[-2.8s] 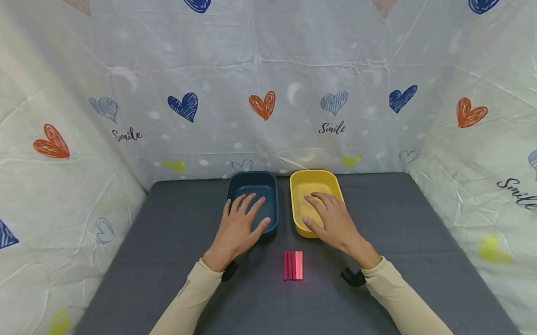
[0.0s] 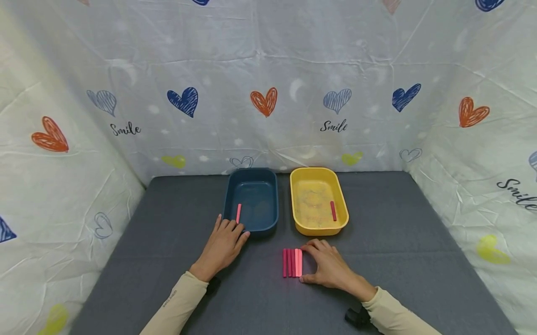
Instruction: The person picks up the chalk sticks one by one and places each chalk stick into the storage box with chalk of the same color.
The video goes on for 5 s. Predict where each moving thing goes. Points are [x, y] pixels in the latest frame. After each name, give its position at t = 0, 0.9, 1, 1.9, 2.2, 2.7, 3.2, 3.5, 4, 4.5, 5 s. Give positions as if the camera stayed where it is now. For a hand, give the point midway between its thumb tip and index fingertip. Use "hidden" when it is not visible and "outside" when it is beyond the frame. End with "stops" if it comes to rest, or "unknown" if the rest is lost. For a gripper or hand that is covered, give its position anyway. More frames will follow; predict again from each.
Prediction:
light pink chalk stick: [300, 262] [300, 245] [299, 242] [288, 218] [282, 211] [269, 202] [259, 198] [254, 197] [247, 198] [242, 202] [243, 205]
right hand: [283, 260] [283, 244] [283, 241] [272, 218] [266, 210] [254, 201] [244, 197] [239, 196] [232, 197] [228, 200] [229, 204]

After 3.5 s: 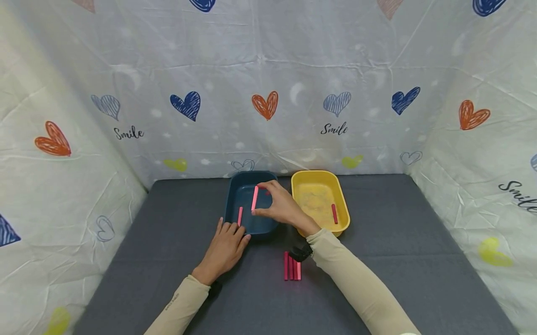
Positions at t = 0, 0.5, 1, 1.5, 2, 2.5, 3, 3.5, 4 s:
light pink chalk stick: [255, 198] [248, 200] [244, 204] [245, 208] [246, 212] stops
right hand: [240, 198] [234, 199] [229, 203] [230, 206] [231, 210] [230, 208] [234, 201] [243, 199] [252, 207]

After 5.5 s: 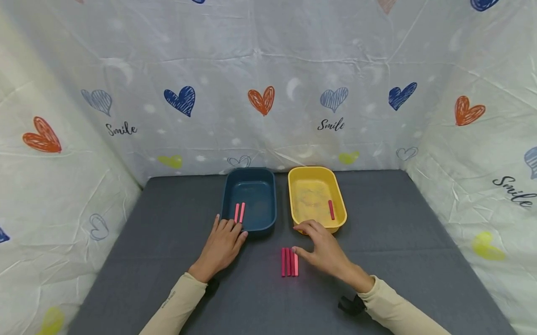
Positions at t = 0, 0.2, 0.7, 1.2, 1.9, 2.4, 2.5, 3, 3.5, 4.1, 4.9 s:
light pink chalk stick: [296, 262] [296, 262] [296, 262] [296, 262] [296, 262] [297, 260] [298, 259] [296, 251] [295, 236] [293, 224] [275, 204]
right hand: [277, 236] [277, 241] [278, 251] [278, 255] [279, 258] [279, 256] [279, 255] [279, 249] [278, 235] [276, 223] [259, 203]

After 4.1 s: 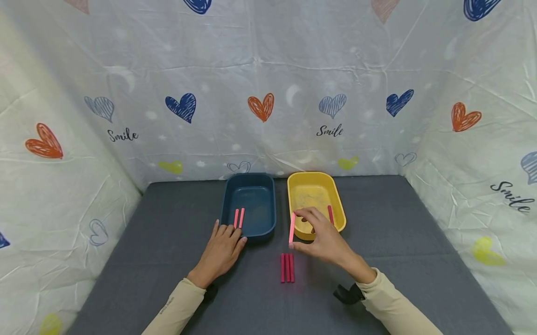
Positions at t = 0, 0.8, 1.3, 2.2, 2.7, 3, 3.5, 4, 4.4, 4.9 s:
light pink chalk stick: [292, 229] [274, 208] [261, 203] [253, 200] [248, 203] [247, 206] [244, 208] [244, 213] [246, 217] [245, 219]
right hand: [275, 227] [258, 207] [245, 202] [238, 199] [233, 202] [231, 204] [229, 206] [229, 211] [230, 214] [229, 208]

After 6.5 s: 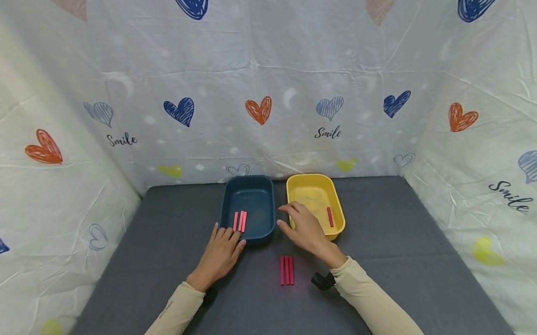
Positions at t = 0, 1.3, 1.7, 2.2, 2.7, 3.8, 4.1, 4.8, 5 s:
right hand: [262, 214] [303, 227] [308, 230] [311, 233] stops

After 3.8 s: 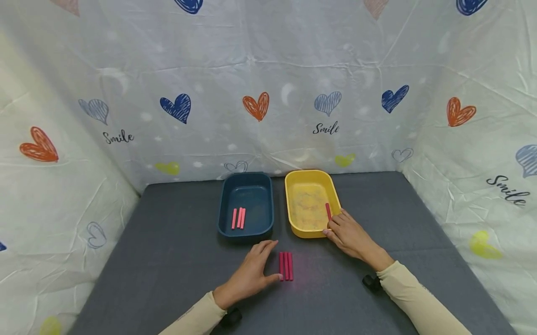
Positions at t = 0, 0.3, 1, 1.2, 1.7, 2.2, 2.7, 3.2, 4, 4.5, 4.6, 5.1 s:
dark red chalk stick: [281, 266] [281, 266] [281, 266] [281, 266] [280, 261] [281, 242] [283, 217] [295, 205] [309, 204] [315, 202] [316, 202] [316, 206]
left hand: [265, 256] [266, 258] [266, 263] [267, 264] [266, 258] [267, 240] [270, 215] [280, 204] [293, 202] [300, 201] [300, 201] [301, 206]

